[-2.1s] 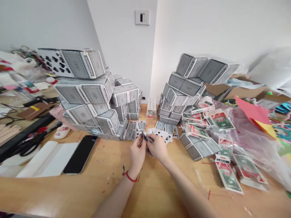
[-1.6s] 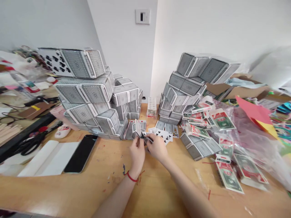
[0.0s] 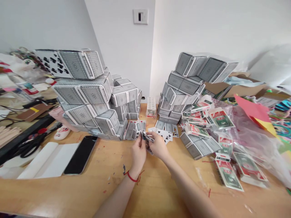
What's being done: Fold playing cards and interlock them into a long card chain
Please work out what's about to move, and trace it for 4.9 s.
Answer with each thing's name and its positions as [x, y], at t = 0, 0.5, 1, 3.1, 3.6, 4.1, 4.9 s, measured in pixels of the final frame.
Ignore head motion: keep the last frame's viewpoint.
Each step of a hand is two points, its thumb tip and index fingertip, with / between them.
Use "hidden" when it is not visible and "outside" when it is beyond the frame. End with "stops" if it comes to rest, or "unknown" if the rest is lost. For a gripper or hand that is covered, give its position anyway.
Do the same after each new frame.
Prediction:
folded playing card chain: [145, 136] [146, 137] [146, 137] [146, 138] [145, 138] [150, 132] [147, 132]
right hand: [150, 142]/[145, 135] [153, 142]/[148, 138] [152, 142]/[148, 141] [149, 136]/[149, 135] [149, 137]/[147, 135] [153, 133]/[152, 130] unknown

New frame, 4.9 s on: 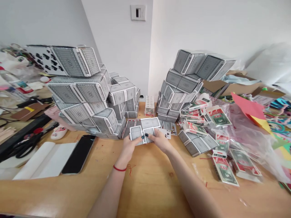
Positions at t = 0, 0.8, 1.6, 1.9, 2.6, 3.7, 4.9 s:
folded playing card chain: [145, 131] [145, 132] [144, 129] [143, 129] [154, 142] [148, 142] [148, 145]
left hand: [143, 137]/[141, 131] [143, 139]/[142, 133] [142, 136]/[139, 128] [143, 137]/[141, 132] [137, 134]/[136, 125] [141, 136]/[142, 132] [146, 143]/[144, 136]

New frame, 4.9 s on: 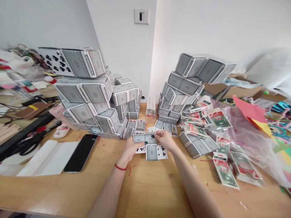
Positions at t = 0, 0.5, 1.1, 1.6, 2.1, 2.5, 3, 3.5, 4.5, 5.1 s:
folded playing card chain: [149, 145] [151, 149] [148, 142] [146, 143] [147, 143] [149, 134] [148, 134] [147, 136] stops
clubs playing card: hidden hidden [163, 135] [166, 134] [166, 143] [163, 140] [161, 142] [161, 142] [161, 143] [159, 143]
left hand: [147, 143]/[145, 136] [145, 148]/[149, 138] [141, 138]/[140, 132] [140, 138]/[137, 133] [141, 138]/[138, 132] [143, 142]/[145, 135] [148, 144]/[151, 140] [149, 145]/[148, 137] [151, 147]/[150, 138] [152, 144]/[152, 142]
right hand: [152, 137]/[152, 138] [154, 140]/[151, 136] [165, 141]/[163, 133] [169, 135]/[169, 135] [167, 138]/[166, 140] [161, 143]/[163, 145] [160, 144]/[161, 145] [161, 143]/[163, 147] [160, 144]/[163, 149] [156, 146]/[157, 148]

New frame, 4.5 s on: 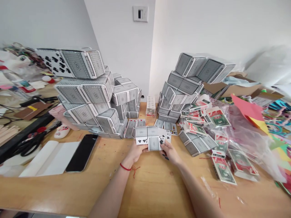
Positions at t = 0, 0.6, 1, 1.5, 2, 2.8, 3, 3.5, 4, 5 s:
folded playing card chain: [148, 137] [147, 136] [144, 135] [145, 136] [144, 137] [145, 134] [149, 133] [157, 140] [157, 141] [160, 137]
clubs playing card: [161, 142] [159, 142] [157, 142] [155, 146] hidden hidden hidden hidden hidden hidden
left hand: [152, 146]/[150, 137] [152, 143]/[152, 141] [150, 142]/[150, 139] [153, 142]/[152, 139] [155, 143]/[154, 141] [153, 140]/[154, 143] [156, 144]/[156, 138] [140, 134]/[147, 134] [154, 142]/[155, 140] [150, 143]/[149, 132]
right hand: [161, 143]/[163, 148] [157, 144]/[157, 146] [159, 143]/[156, 146] [156, 144]/[153, 149] [152, 145]/[152, 151] [155, 142]/[153, 149] [161, 140]/[157, 143] [166, 139]/[167, 131] [164, 141]/[163, 132] [166, 141]/[175, 125]

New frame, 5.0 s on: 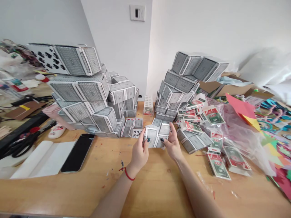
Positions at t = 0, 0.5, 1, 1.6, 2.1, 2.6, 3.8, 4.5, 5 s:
folded playing card chain: [157, 135] [161, 138] [167, 142] [163, 139] [157, 139] [154, 140] [143, 134] [142, 134] [144, 135]
clubs playing card: [162, 133] [162, 133] [162, 133] [162, 133] hidden hidden [164, 134] [163, 135] [163, 140]
left hand: [147, 141]/[146, 130] [148, 149]/[150, 145] [150, 153]/[156, 155] [146, 148]/[146, 142] [150, 141]/[148, 135] [154, 142]/[150, 135] [142, 138]/[138, 130] stops
right hand: [163, 139]/[171, 123] [166, 142]/[172, 127] [168, 143]/[172, 138] [166, 143]/[167, 139] [161, 141]/[161, 132] [159, 138]/[159, 133] [171, 134]/[165, 133] [167, 136]/[168, 135] [165, 141]/[164, 137]

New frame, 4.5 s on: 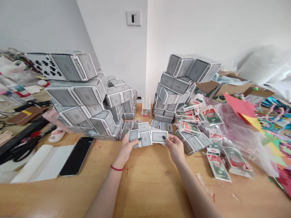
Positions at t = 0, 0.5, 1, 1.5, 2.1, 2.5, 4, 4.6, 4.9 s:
folded playing card chain: [140, 136] [142, 137] [142, 138] [142, 138] [142, 138] [144, 139] [146, 140] stops
clubs playing card: [160, 137] [159, 141] [159, 142] [159, 143] [159, 143] [159, 143] [160, 144] hidden hidden
left hand: [139, 139]/[137, 131] [141, 141]/[138, 132] [142, 141]/[139, 132] [141, 141]/[138, 133] [142, 141]/[138, 133] [143, 142]/[139, 134] [146, 144]/[141, 134] stops
right hand: [165, 137]/[166, 136] [162, 143]/[161, 139] [162, 143]/[161, 140] [159, 145]/[159, 142] [158, 144]/[160, 143] [157, 143]/[160, 145] [155, 144]/[157, 143] unknown

